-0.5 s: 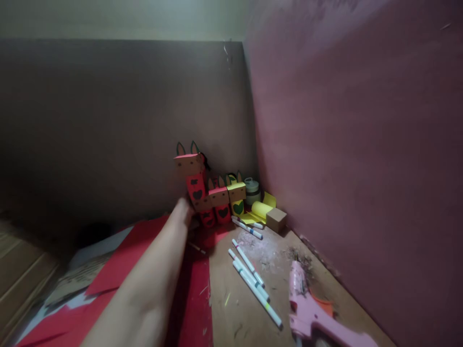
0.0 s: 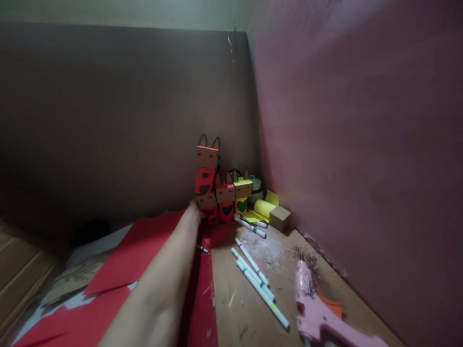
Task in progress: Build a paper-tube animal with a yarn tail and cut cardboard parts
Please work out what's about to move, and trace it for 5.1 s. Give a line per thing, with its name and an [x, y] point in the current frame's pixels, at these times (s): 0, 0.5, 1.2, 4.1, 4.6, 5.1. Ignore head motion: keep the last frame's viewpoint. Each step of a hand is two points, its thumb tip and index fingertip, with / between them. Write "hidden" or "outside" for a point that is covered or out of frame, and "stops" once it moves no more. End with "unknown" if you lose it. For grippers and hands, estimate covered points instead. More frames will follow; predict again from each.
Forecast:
red paper-tube animal with cardboard head: [206, 171] [206, 171] [213, 163] [195, 167] [201, 167] [202, 168]
right hand: [290, 313]/[279, 332] [281, 316]/[273, 337] [283, 305]/[281, 329] unknown

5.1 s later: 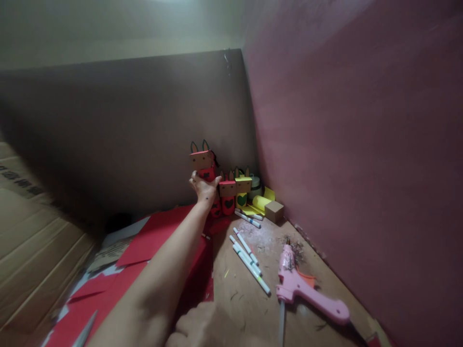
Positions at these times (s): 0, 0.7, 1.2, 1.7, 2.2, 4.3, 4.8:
large red paper sheet: [148, 239] [148, 239] [148, 239] [148, 239] [148, 239] [150, 226] [127, 206]
wide torn cardboard strip: [107, 254] [107, 254] [107, 254] [107, 254] [107, 254] [145, 243] [136, 217]
left hand: [219, 178]/[197, 171] [167, 219]/[158, 210] [116, 288]/[120, 268] [88, 290]/[94, 275] [108, 293]/[111, 280] [117, 255]/[114, 249] [111, 243]/[107, 238]
right hand: outside outside [179, 335]/[170, 336] [172, 343]/outside outside [178, 213]/[178, 216] [174, 213]/[178, 210]

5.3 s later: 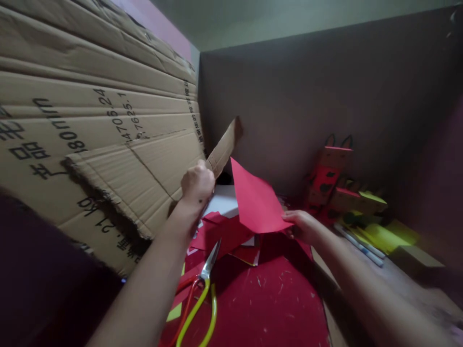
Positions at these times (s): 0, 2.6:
large red paper sheet: [257, 200] [237, 209]
wide torn cardboard strip: [221, 154] [230, 184]
left hand: [206, 171]/[204, 171] [220, 212]/[219, 212]
right hand: [279, 213]/[278, 217] [252, 183]/[249, 183]

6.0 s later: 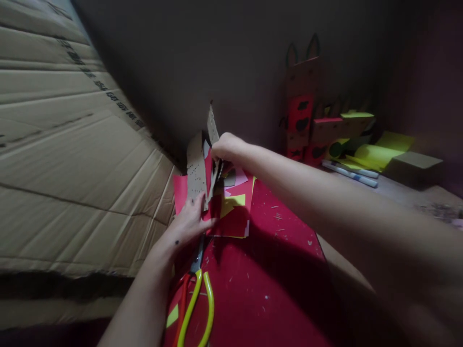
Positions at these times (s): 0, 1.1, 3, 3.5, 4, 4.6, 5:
cardboard strip with scuffed end: [214, 140] [256, 220] [255, 280] stops
long narrow cardboard strip: [216, 166] [304, 217] [339, 244] [392, 253] [375, 242] [322, 194] [331, 181]
scissors with red and yellow handles: [195, 278] [195, 278] [196, 281] [215, 241] [236, 200] [204, 195] [217, 200]
right hand: [215, 159]/[214, 155] [296, 225]/[286, 216] [323, 211]/[322, 237] [333, 231]/[348, 235] [328, 232]/[328, 238] [322, 210]/[337, 208] [340, 199]/[346, 199]

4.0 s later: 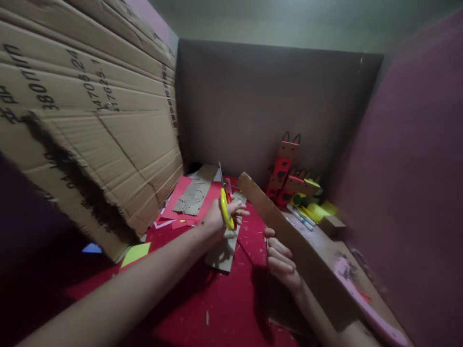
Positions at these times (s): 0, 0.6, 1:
long narrow cardboard strip: [293, 243] [277, 214] [283, 207]
scissors with red and yellow handles: [226, 200] [206, 191] [212, 197]
left hand: [246, 201]/[239, 201] [227, 194]/[219, 193] [233, 199]/[225, 195]
right hand: [273, 235]/[272, 237] [274, 226]/[281, 223] [284, 219]/[287, 219]

